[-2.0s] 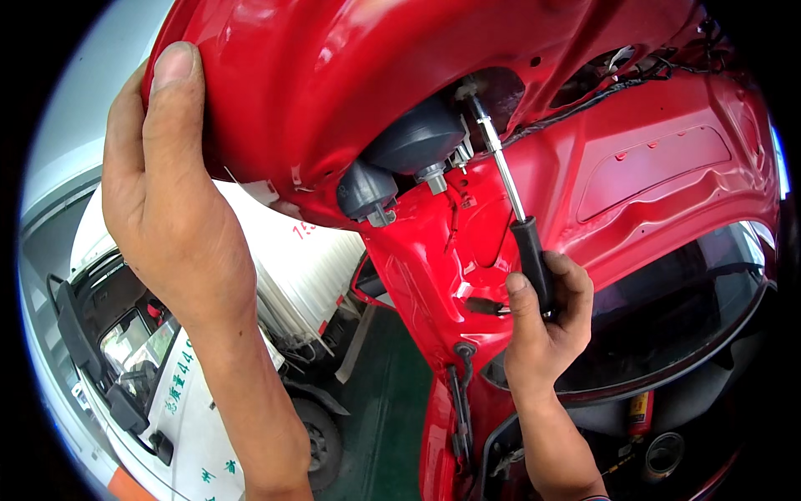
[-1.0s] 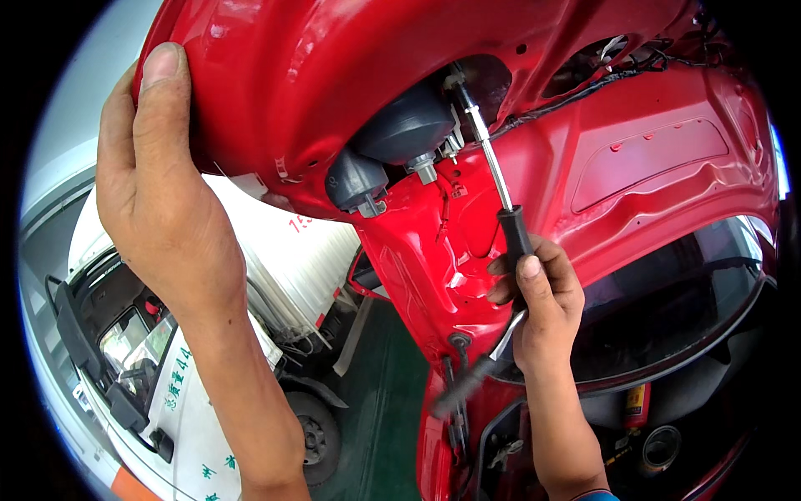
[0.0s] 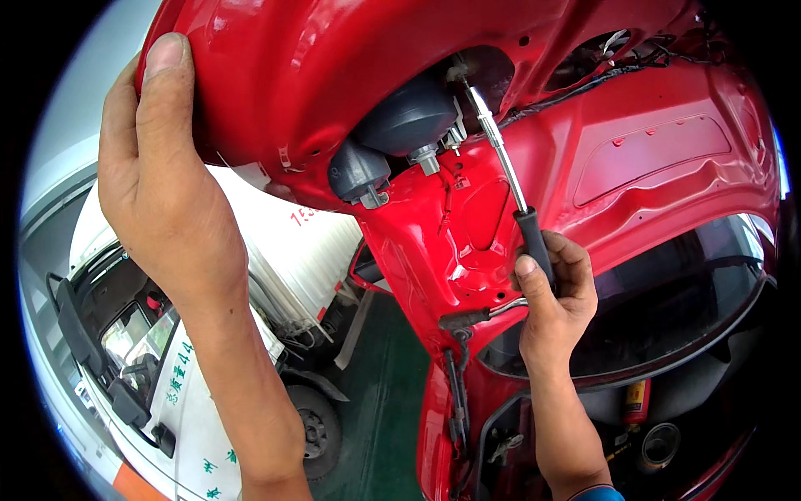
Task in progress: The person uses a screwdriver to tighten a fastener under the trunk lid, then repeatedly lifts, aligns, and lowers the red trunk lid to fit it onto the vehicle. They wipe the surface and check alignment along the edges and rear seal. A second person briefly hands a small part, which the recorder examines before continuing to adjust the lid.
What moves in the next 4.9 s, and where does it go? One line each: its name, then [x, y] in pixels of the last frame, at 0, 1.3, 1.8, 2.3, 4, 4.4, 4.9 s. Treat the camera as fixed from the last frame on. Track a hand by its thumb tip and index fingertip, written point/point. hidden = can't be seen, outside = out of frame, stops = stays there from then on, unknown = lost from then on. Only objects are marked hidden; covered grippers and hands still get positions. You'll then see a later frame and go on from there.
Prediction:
socket wrench with black grips: [526, 215] [546, 423] [613, 493] hidden hidden hidden hidden
red trunk lid: [491, 144] hidden hidden [493, 226] [489, 159] [493, 152] [491, 153]
small red wire connector: [462, 183] hidden hidden hidden [435, 178] stops
right hand: [521, 259]/[541, 238] [571, 432]/[557, 413] [624, 473]/[625, 475] [598, 482]/[598, 481] [435, 192]/[444, 187] [431, 185]/[445, 191] [428, 184]/[438, 184]

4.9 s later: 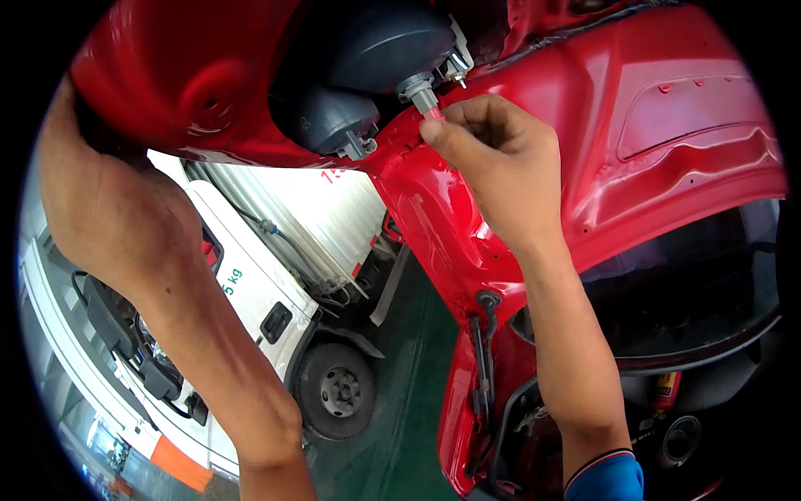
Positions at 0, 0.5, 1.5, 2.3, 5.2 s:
red trunk lid: [507, 81] [507, 76] [511, 97] [516, 66] [673, 282]
right hand: [430, 127]/[444, 127] [436, 125]/[444, 115] [408, 153]/[399, 125] [416, 133]/[404, 130] unknown

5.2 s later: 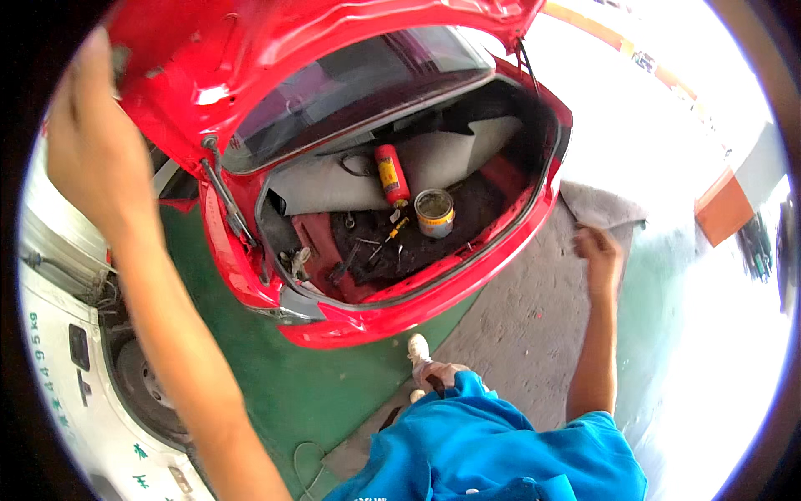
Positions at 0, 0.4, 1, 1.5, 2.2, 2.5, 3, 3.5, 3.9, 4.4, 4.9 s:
red trunk lid: [294, 38] [403, 123] [387, 146] [379, 163] [376, 170] [399, 166] stops
right hand: [584, 233]/[582, 227] [688, 30]/[678, 6] [455, 36]/[456, 29] [461, 93]/[461, 87] [456, 161]/[459, 146] [463, 156]/[469, 143] [346, 212]/[349, 189] [351, 214]/[351, 194] [347, 226]/[344, 208] [594, 377]/[595, 386] [575, 347]/[572, 352]

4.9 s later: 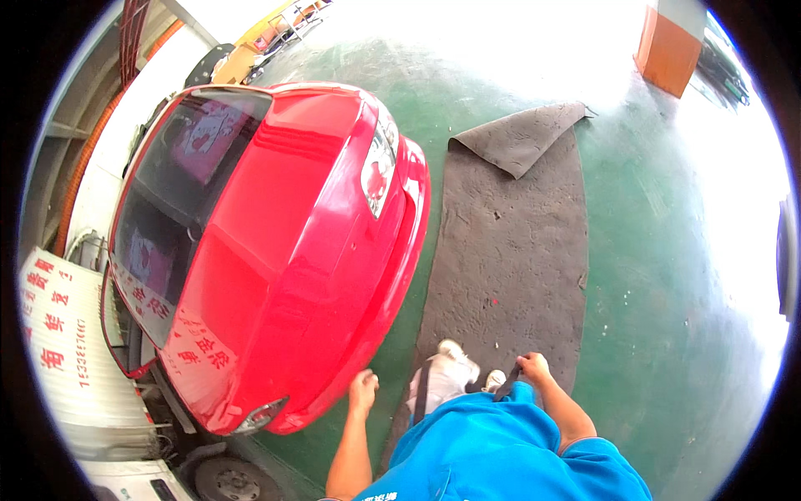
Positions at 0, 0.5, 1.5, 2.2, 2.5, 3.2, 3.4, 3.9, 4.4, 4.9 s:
left hand: [373, 377]/[371, 373] [357, 154]/[342, 134] [373, 130]/[347, 112] [375, 129]/[348, 113] [375, 128]/[348, 114] [375, 125]/[348, 112] [374, 130]/[347, 113] [375, 133]/[348, 113] [375, 132]/[348, 113] [373, 116]/[349, 101]
right hand: [519, 359]/[522, 362] [579, 298]/[577, 303] [529, 171]/[531, 176] [423, 134]/[424, 140] [394, 113]/[396, 117] [382, 106]/[383, 110] [397, 121]/[400, 127] [385, 156]/[385, 171] [400, 188]/[404, 189] [407, 175]/[408, 175]

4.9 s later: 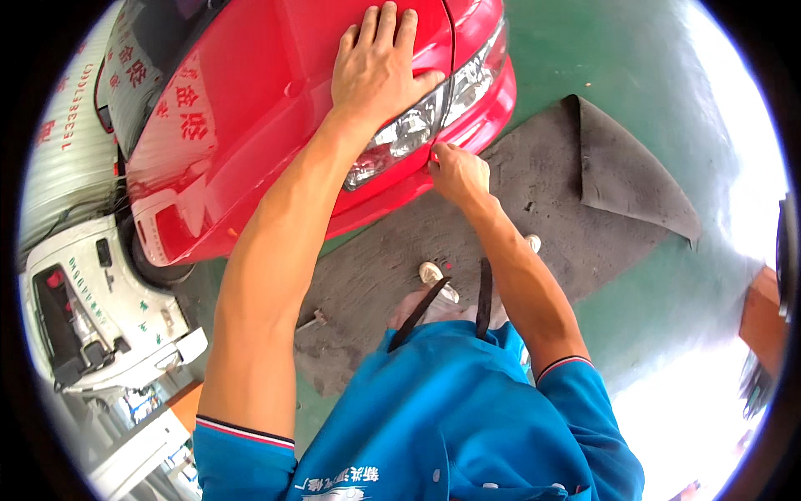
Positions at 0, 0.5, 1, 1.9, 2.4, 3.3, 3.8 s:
left hand: [443, 65]/[419, 9] [371, 312]/[367, 299] [323, 366]/[320, 359] [325, 333]/[328, 328] [337, 353]/[337, 349] [314, 343]/[318, 340] [274, 344]/[282, 343]
right hand: [435, 162]/[441, 155] [489, 267]/[484, 268] [437, 177]/[452, 169] [422, 155]/[428, 140] [453, 277]/[455, 279] [361, 289]/[362, 292] [265, 263]/[270, 261]

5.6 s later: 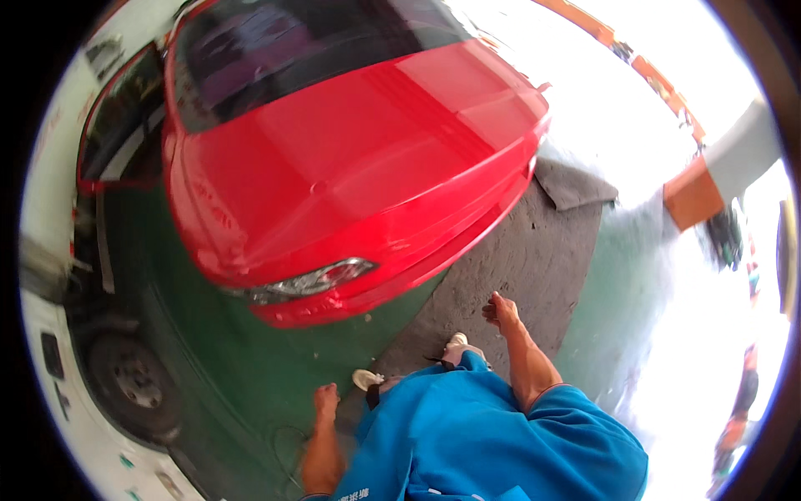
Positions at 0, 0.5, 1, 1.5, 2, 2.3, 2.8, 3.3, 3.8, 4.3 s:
red trunk lid: [357, 169] [460, 143] [442, 128] [431, 119] [442, 126] [446, 126] [448, 120] [448, 120] [464, 113] [466, 115]
left hand: [332, 382]/[334, 385] [401, 179]/[390, 160] [401, 180]/[388, 166] [399, 179]/[384, 169] [393, 182]/[380, 170] [394, 180]/[381, 167] [396, 179]/[382, 168] [394, 172]/[379, 162] [386, 141]/[373, 129] [214, 185]/[201, 181]
right hand: [495, 291]/[488, 300] [496, 221]/[484, 226] [486, 202]/[469, 201] [483, 204]/[465, 205] [475, 204]/[456, 220] [478, 203]/[457, 219] [485, 204]/[461, 218] [481, 206]/[465, 221] [510, 188]/[490, 187] [535, 155]/[517, 161]

